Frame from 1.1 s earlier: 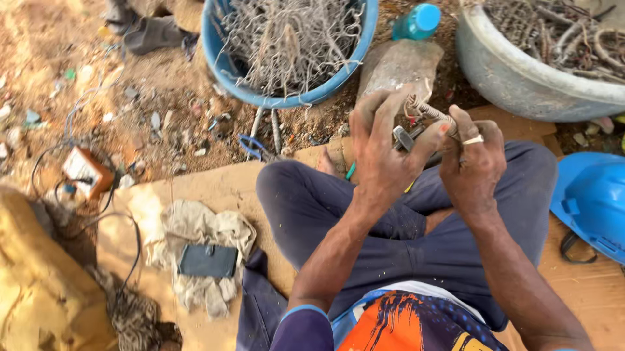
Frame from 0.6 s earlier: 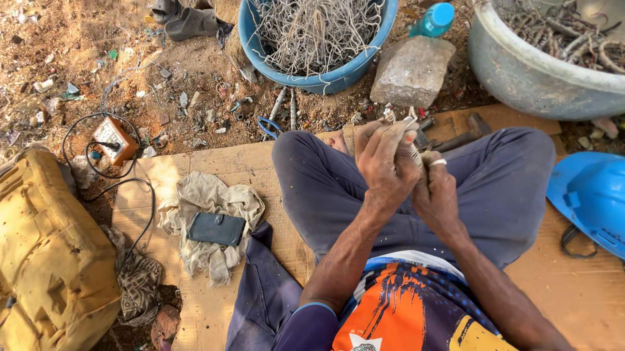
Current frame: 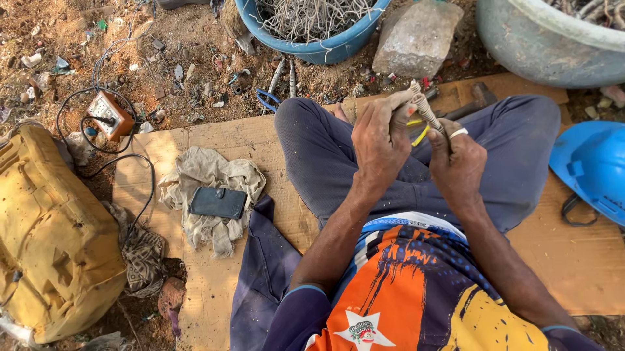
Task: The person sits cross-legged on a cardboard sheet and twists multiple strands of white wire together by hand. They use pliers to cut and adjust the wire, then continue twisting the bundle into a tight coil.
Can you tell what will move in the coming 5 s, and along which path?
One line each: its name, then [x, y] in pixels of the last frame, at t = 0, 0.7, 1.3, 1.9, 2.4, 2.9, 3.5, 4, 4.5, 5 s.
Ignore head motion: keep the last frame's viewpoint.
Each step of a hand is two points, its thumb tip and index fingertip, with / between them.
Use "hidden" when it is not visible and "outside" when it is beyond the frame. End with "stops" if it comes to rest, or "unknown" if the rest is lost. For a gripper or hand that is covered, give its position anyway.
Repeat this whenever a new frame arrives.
cable wrapped in coiled white wire: [430, 117] [439, 150] [430, 175] [468, 131] [451, 75] [445, 68] [412, 72] [440, 62] [429, 55] [366, 19]
left hand: [415, 108]/[412, 95] [392, 97]/[399, 104] [515, 80]/[510, 95] unknown
right hand: [429, 128]/[435, 123] [456, 143]/[441, 171] [450, 171]/[439, 201] [458, 103]/[452, 126] [450, 70]/[447, 95] [449, 73]/[445, 94] [426, 64]/[416, 94] [456, 54]/[441, 88] [444, 61]/[424, 78] [462, 80]/[462, 82]

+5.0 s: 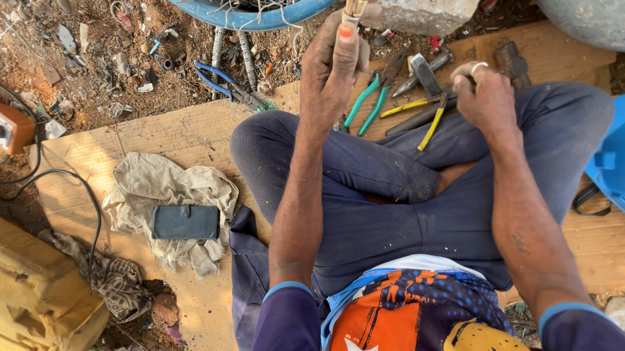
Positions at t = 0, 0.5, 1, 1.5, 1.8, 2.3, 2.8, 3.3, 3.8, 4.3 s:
cable wrapped in coiled white wire: [345, 54] [365, 70] [370, 83] [367, 107] [371, 134] [365, 149] [366, 153] [366, 167] stops
yellow-handled cutting pliers: [431, 109] [436, 97] [472, 130] [539, 81] [542, 76] [525, 107] [507, 137] [515, 136] [513, 129] [513, 138]
left hand: [351, 40]/[371, 14] [369, 55]/[385, 34] [377, 58]/[398, 48] [385, 109]/[406, 70] [401, 142]/[425, 110] [396, 156]/[436, 131] [423, 155]/[420, 151] [393, 176]/[414, 157] [396, 174]/[422, 149] [402, 175]/[424, 159]
right hand: [458, 80]/[456, 78] [447, 100]/[456, 75] [458, 153]/[441, 98] [540, 86]/[552, 56] [555, 97]/[559, 61] [561, 106]/[550, 93] [529, 158]/[524, 125] [528, 149]/[525, 121] [535, 127]/[538, 107] [544, 123]/[547, 123]

